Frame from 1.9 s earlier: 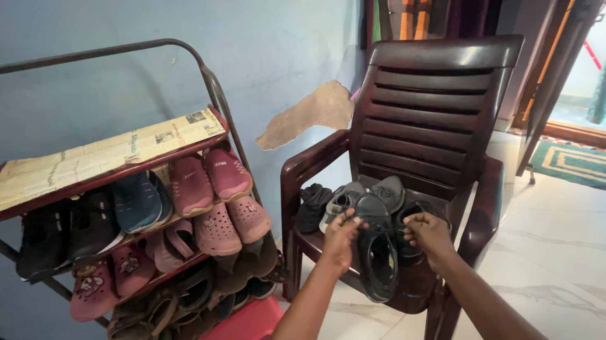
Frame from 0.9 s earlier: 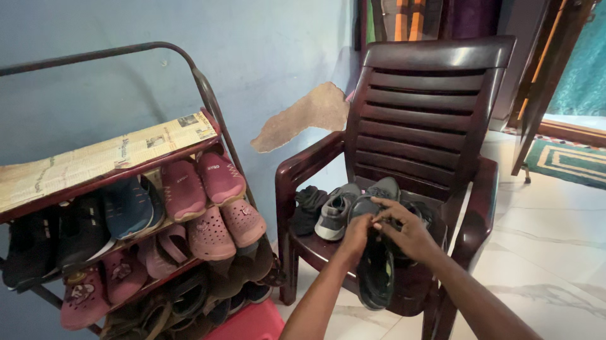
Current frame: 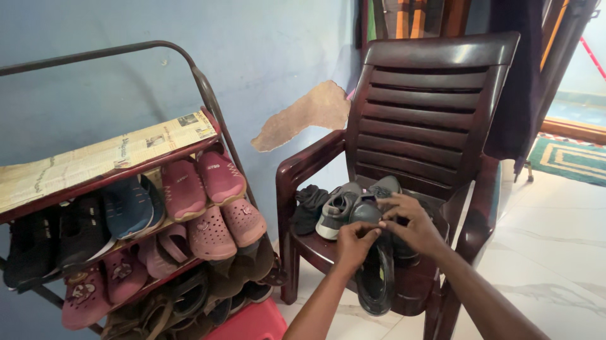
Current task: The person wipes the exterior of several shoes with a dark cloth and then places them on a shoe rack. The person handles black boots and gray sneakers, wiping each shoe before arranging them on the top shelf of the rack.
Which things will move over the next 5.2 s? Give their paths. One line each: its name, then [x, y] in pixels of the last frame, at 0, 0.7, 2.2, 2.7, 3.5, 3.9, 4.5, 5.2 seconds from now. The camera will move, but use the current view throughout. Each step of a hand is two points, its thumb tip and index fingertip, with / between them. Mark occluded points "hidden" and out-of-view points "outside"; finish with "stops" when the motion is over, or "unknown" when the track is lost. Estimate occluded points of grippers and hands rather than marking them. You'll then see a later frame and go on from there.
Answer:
black lace-up leather boot: [374, 259] [376, 263] [376, 267] [377, 270] [317, 203] [293, 196] [251, 197] [216, 137]
left hand: [378, 231]/[379, 228] [375, 232]/[372, 231] [354, 233]/[352, 234] [378, 247]/[351, 234] [309, 237]/[299, 216] [287, 233]/[270, 204] [226, 230]/[259, 215] [207, 165]/[229, 160]
right hand: [383, 225]/[386, 218] [374, 223]/[377, 223] [379, 242]/[383, 233] [400, 266]/[393, 250] [338, 247]/[340, 228] [317, 215]/[315, 208] [283, 166]/[279, 166] [213, 187]/[240, 146]

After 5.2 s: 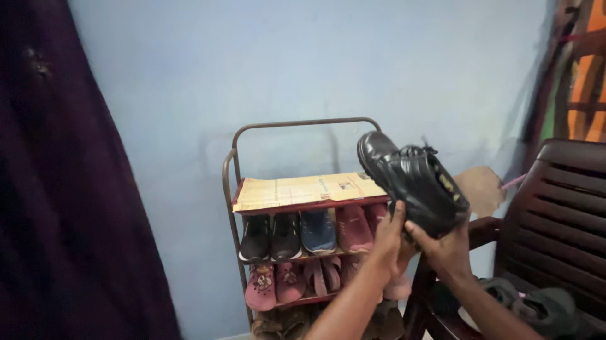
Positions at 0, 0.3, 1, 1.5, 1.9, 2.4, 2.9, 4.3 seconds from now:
black lace-up leather boot: [415, 184] [400, 160] [396, 159] [385, 154] [383, 160] [381, 169] [324, 159] [255, 177]
left hand: [398, 204]/[412, 205] [393, 176]/[398, 184] [326, 157]/[316, 151] [380, 185]/[342, 162] [400, 213]/[366, 179] [366, 203]/[374, 183] [301, 194]/[311, 172] [240, 208]/[233, 182]
right hand: [410, 223]/[437, 196] [404, 176]/[426, 161] [444, 167]/[436, 152] [397, 165]/[405, 152] [392, 181]/[396, 154] [397, 188]/[394, 162] [329, 203]/[328, 173] [250, 205]/[267, 178]

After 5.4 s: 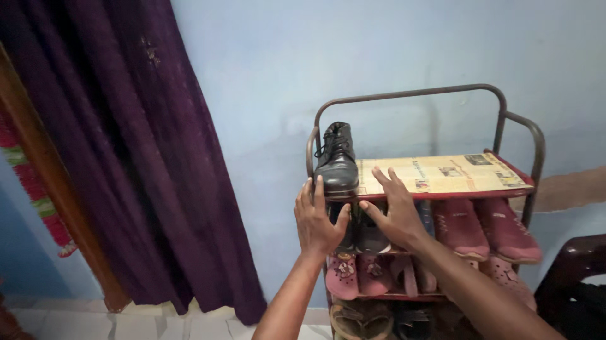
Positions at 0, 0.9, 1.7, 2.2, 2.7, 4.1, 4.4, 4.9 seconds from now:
left hand: [347, 206]/[318, 176] outside outside outside outside outside outside outside
right hand: [364, 206]/[376, 170] outside outside outside outside outside outside outside

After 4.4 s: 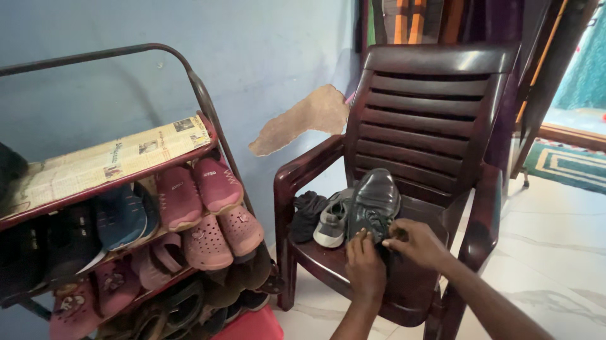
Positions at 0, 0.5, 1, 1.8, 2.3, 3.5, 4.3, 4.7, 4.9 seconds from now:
black lace-up leather boot: [375, 212] [375, 213] [371, 213] [348, 213] [356, 213] [373, 213] [376, 238] [374, 232] [370, 234]
left hand: [372, 245]/[368, 232] [373, 246]/[369, 232] [365, 248]/[363, 232] [349, 248]/[343, 234] [362, 258]/[355, 232] [373, 251]/[378, 238] [377, 241]/[346, 212] [360, 236]/[349, 229] [351, 239]/[349, 238]
right hand: [386, 244]/[393, 238] [395, 247]/[395, 248] [400, 241]/[394, 237] [447, 235]/[444, 231] [464, 212]/[503, 193] [385, 251]/[391, 245] [399, 265]/[398, 234] [394, 252]/[407, 222] [392, 252]/[405, 227]

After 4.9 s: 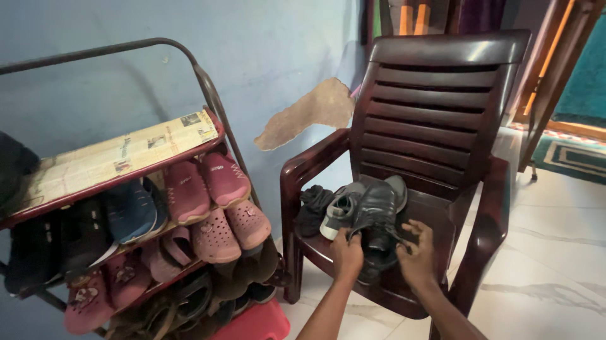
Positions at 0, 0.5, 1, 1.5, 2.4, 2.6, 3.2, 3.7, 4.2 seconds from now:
black lace-up leather boot: [376, 228] [369, 236] [366, 237] [368, 234] [385, 216] [382, 211] [385, 214] [383, 220] [376, 219]
left hand: [357, 233]/[355, 232] [364, 232]/[369, 221] [357, 226]/[357, 221] [362, 235]/[350, 213] [376, 237]/[371, 228] [367, 235]/[366, 227] [379, 240]/[377, 239] [374, 238]/[368, 239] [368, 238]/[364, 237]
right hand: [399, 246]/[412, 221] [387, 252]/[391, 220] [381, 254]/[385, 224] [379, 254]/[386, 223] [399, 236]/[400, 206] [407, 234]/[404, 211] [409, 236]/[403, 217] [390, 241]/[400, 239] [392, 232]/[387, 225]

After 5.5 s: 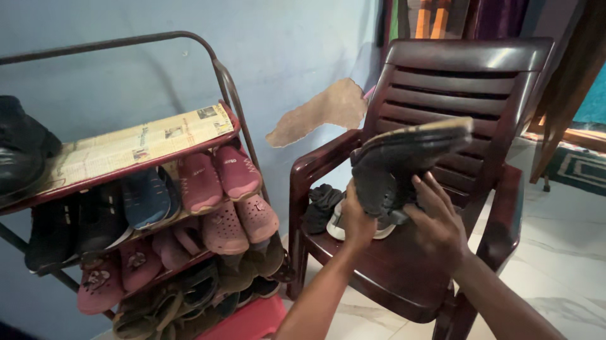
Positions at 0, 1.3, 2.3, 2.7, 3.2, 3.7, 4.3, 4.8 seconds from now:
black lace-up leather boot: [402, 165] [383, 252] [370, 268] [374, 268] [379, 267] [376, 271] [401, 278] [402, 277]
left hand: [379, 195]/[358, 172] [371, 230]/[361, 242] [366, 211]/[371, 210] [378, 198]/[382, 198] [357, 195]/[345, 187] [369, 251]/[377, 239] [394, 249]/[381, 248] [393, 253]/[387, 254]
right hand: [417, 218]/[407, 210] [396, 245]/[393, 235] [407, 226]/[410, 236] [450, 199]/[442, 197] [416, 229]/[424, 224] [398, 257]/[396, 233] [411, 243]/[426, 251] [424, 243]/[417, 242]

